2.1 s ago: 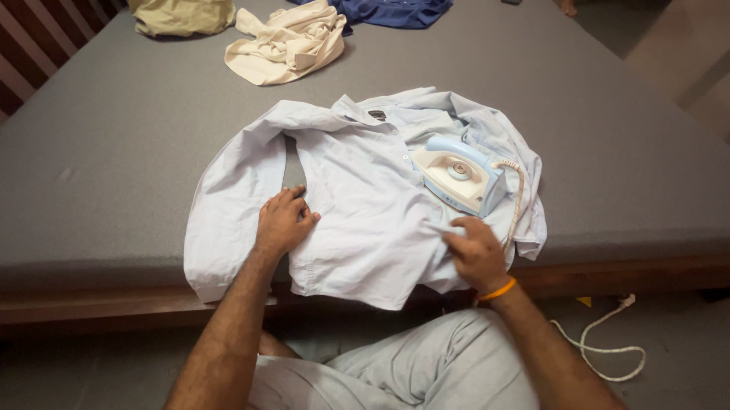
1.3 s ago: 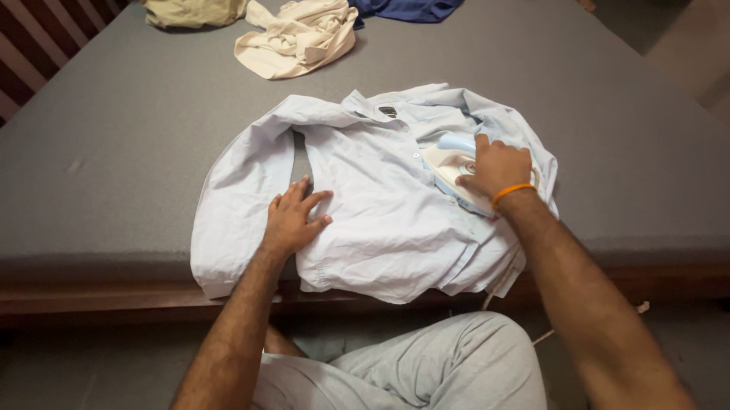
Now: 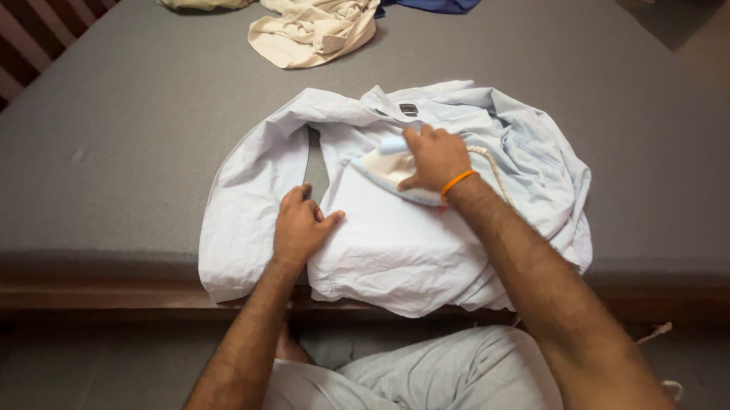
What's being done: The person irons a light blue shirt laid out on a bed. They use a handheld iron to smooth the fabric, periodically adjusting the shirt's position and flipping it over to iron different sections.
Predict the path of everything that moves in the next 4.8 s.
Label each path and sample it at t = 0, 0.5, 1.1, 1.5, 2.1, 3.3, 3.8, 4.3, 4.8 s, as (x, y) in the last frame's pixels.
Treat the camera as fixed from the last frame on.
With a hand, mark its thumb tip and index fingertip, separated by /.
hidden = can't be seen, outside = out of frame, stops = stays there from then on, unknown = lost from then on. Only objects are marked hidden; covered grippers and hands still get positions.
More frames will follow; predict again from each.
blue and white iron: (405, 170) (415, 164) (407, 161) (422, 152) (425, 153) (395, 167) (432, 185) (425, 181) (408, 197)
left hand: (339, 218)/(319, 224) (328, 216)/(321, 221) (325, 220)/(321, 221) (323, 220)/(316, 225) (324, 220)/(317, 226) (322, 217)/(316, 221) (329, 216)/(337, 187) (323, 195)/(325, 176) (325, 188)/(322, 179)
right hand: (400, 189)/(410, 142) (409, 182)/(424, 139) (397, 181)/(414, 129) (405, 169)/(426, 123) (410, 175)/(431, 124) (386, 185)/(397, 139) (413, 198)/(438, 158) (407, 193)/(432, 152) (393, 210)/(412, 166)

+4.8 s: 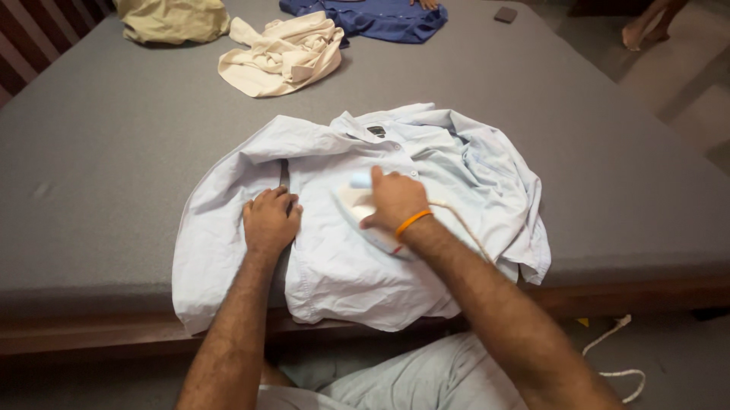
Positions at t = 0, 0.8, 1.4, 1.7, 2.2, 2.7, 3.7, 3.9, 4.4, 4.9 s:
blue and white iron: (379, 212) (348, 228) (412, 210) (401, 215) (376, 217) (377, 203) (372, 206) (371, 219) (371, 215) (372, 202)
right hand: (365, 225)/(381, 182) (337, 243)/(352, 198) (398, 218)/(419, 180) (389, 233)/(402, 189) (367, 237)/(378, 190) (367, 222)/(377, 178) (365, 225)/(379, 185) (366, 235)/(381, 198) (362, 229)/(378, 189) (360, 213)/(376, 177)

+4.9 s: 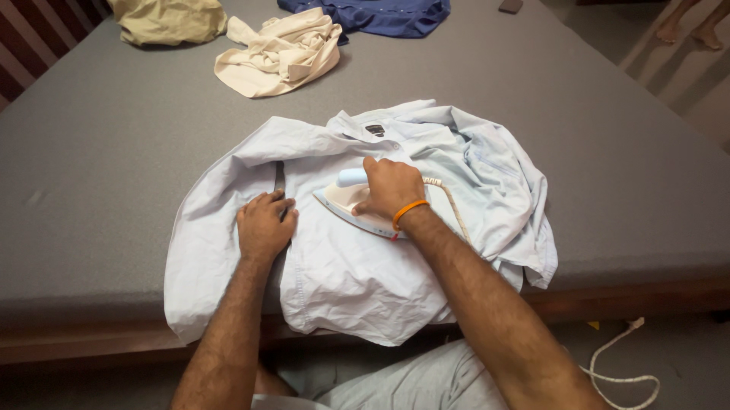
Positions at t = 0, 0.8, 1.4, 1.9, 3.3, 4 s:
right hand: (356, 214)/(372, 176) (361, 230)/(371, 183) (359, 214)/(372, 173) (367, 220)/(379, 186) stops

